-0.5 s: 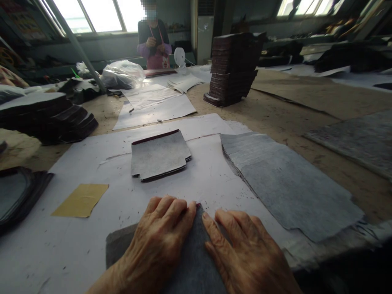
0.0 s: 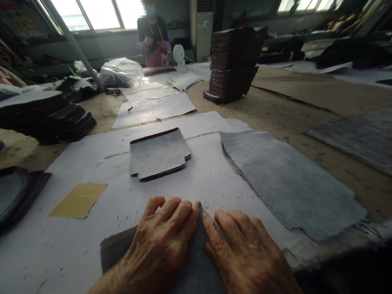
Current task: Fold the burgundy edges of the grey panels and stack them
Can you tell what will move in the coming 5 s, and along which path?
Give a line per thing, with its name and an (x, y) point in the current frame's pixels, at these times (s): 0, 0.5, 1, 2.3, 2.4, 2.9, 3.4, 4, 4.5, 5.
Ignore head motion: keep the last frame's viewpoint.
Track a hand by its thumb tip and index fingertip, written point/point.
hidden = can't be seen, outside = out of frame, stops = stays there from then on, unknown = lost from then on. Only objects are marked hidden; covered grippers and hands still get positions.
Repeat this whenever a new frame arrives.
grey panel with burgundy edge: (187, 270) (186, 270) (187, 266) (161, 273) (161, 273) (145, 277) (139, 282) (134, 283) (133, 277) (133, 281)
left hand: (195, 224)/(202, 207) (189, 215)/(200, 208) (161, 227)/(180, 215) (142, 232)/(159, 222) (145, 232)/(160, 222) (121, 238)/(142, 226) (117, 246)/(138, 236) (100, 252)/(121, 236) outside/(108, 267) outside/(107, 268)
right hand: (216, 238)/(204, 220) (216, 224)/(197, 208) (218, 224)/(197, 208) (191, 225)/(173, 214) (185, 227)/(170, 216) (169, 239)/(156, 227) (152, 243)/(146, 229) (142, 245)/(127, 235) (146, 242)/(115, 236) (149, 234)/(114, 231)

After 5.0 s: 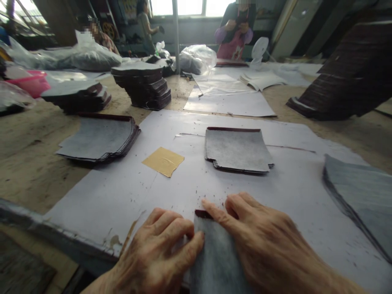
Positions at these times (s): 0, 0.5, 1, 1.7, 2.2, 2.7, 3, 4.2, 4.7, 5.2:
grey panel with burgundy edge: (219, 263) (217, 245) (230, 212) (228, 158) (226, 157) (224, 148) stops
grey panel with burgundy edge: (364, 200) (364, 200) (364, 200) (364, 200) (364, 200) (364, 200) hidden hidden outside outside
left hand: (188, 260)/(204, 238) (207, 230)/(219, 207) (221, 188)/(215, 195) (222, 125)/(217, 127) (218, 127)/(216, 132) (235, 137)/(233, 124) (331, 234)/(344, 224) unknown
right hand: (239, 229)/(205, 207) (250, 221)/(247, 232) (300, 203)/(301, 214) (258, 127)/(260, 132) (257, 127)/(260, 129) outside outside unknown

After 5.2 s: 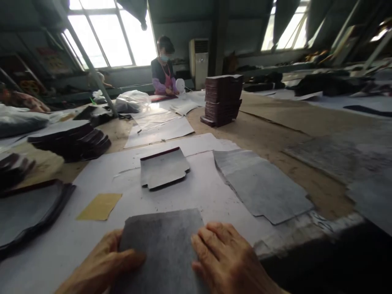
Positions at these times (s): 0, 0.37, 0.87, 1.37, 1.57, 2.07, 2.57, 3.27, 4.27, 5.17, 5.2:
grey panel with burgundy edge: (164, 253) (154, 262) (175, 253) (170, 246) (171, 244) (170, 242) (173, 241) (164, 239) (136, 246) (107, 247) (105, 246)
right hand: (202, 256)/(194, 240) (200, 260)/(188, 249) (201, 262)/(189, 256) (202, 263)/(190, 254) (202, 262)/(190, 251) (204, 255)/(197, 249) (208, 230)/(193, 223) (202, 238)/(183, 230) (184, 228)/(171, 220) (161, 237)/(148, 231) (160, 236)/(147, 230)

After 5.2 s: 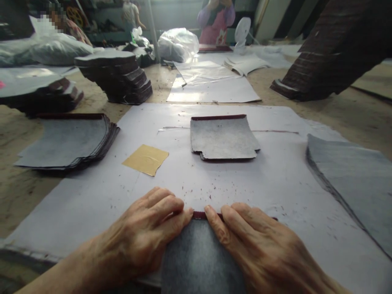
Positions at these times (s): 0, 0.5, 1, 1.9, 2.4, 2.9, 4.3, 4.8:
grey panel with burgundy edge: (199, 260) (193, 256) (194, 257) (201, 266) (201, 230) (261, 190) (234, 139) (234, 139)
left hand: (173, 220)/(195, 214) (169, 225)/(190, 217) (165, 255)/(183, 240) (164, 257)/(184, 245) unknown
right hand: (236, 236)/(209, 215) (216, 227)/(195, 224) (206, 231)/(179, 212) (221, 221)/(201, 217) (224, 220)/(224, 228) (342, 146)/(331, 166) (261, 118)/(259, 111) outside

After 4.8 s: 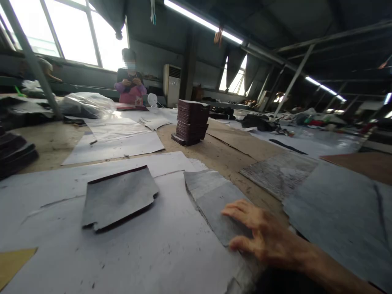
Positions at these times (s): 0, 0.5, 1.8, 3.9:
grey panel with burgundy edge: (217, 200) (220, 196) (221, 193) outside
right hand: (232, 234)/(224, 214) (232, 221)/(230, 230) (235, 215)/(234, 226) unknown

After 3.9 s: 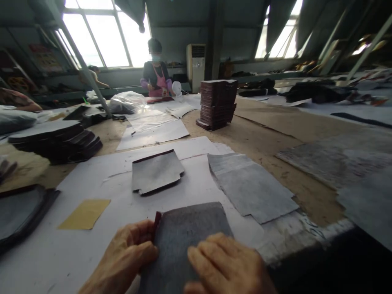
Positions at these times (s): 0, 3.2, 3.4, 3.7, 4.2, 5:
grey panel with burgundy edge: (184, 245) (166, 260) (170, 261) (179, 260) (179, 262) (171, 262)
left hand: (165, 247)/(171, 233) (180, 226)/(193, 222) (181, 228)/(193, 222) (181, 227)/(194, 222) (157, 234)/(173, 224) (164, 237)/(174, 227)

